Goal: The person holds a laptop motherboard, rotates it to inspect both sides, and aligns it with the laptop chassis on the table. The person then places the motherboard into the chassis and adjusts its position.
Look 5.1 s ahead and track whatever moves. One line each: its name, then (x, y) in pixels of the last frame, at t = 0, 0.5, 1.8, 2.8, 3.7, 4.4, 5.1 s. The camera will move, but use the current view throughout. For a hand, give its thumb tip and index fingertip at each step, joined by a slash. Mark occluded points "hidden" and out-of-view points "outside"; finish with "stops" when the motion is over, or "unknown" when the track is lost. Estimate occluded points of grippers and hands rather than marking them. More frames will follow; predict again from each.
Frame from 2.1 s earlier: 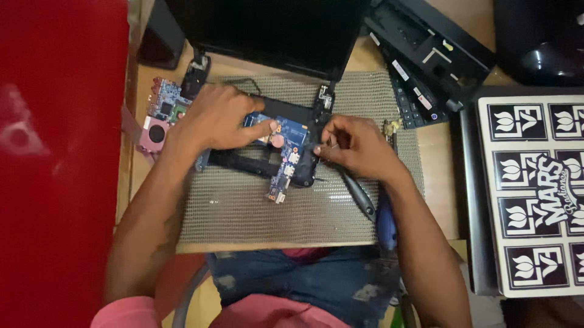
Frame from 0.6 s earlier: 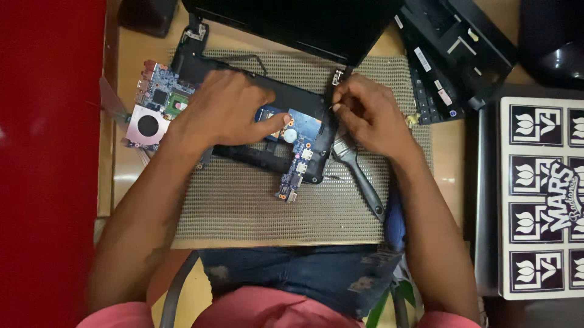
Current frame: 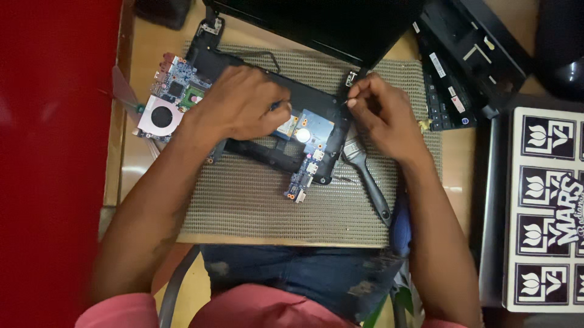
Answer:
blue laptop motherboard: (239, 122) (239, 122) (239, 122) (243, 119) (262, 99) stops
left hand: (291, 107)/(270, 114) (281, 108)/(265, 110) (234, 88)/(236, 74) (230, 93)/(231, 89) (251, 62)/(251, 46) (245, 68)/(216, 47) (248, 73)/(217, 52)
right hand: (348, 104)/(350, 96) (349, 100)/(351, 100) (356, 93)/(358, 94) (353, 94)/(356, 97) (356, 103)/(355, 105) (359, 102)/(357, 104) (359, 93)/(361, 92)

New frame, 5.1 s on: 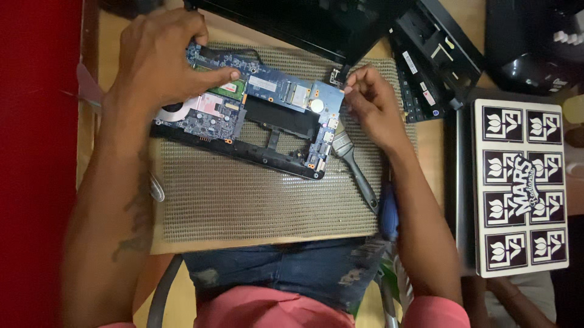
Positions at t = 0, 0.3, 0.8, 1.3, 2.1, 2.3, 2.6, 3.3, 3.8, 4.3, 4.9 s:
left hand: (234, 71)/(201, 49) (235, 72)/(202, 48) (233, 73)/(201, 48) (235, 72)/(200, 50) (200, 33)/(189, 46) (179, 25)/(187, 32) (177, 30)/(184, 33) (178, 32)/(187, 29) (167, 32)/(180, 29) (137, 20)/(177, 27) (76, 1)/outside
right hand: (346, 89)/(348, 88) (347, 91)/(343, 93) (339, 95)/(344, 96) (338, 103)/(342, 96) (358, 78)/(343, 96) (357, 79)/(349, 107) (349, 89)/(348, 103) (347, 97)/(350, 102) (348, 99)/(349, 102) (347, 98)/(349, 103) (350, 105)/(350, 100)

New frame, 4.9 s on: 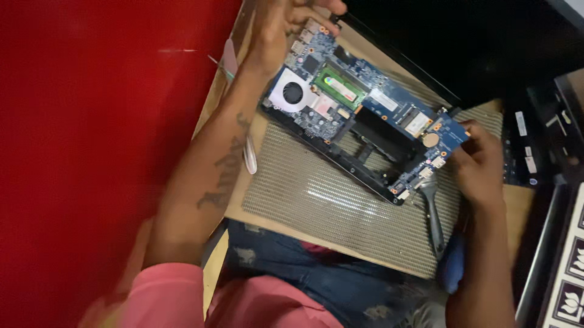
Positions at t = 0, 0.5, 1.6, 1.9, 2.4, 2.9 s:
blue laptop motherboard: (366, 108) (367, 109) (365, 107) (366, 106) (384, 113) (352, 134)
left hand: outside/(332, 1) outside/(334, 9) (361, 65)/(352, 46) (354, 79)/(349, 55) (366, 78)/(350, 54) (319, 117)/(310, 110)

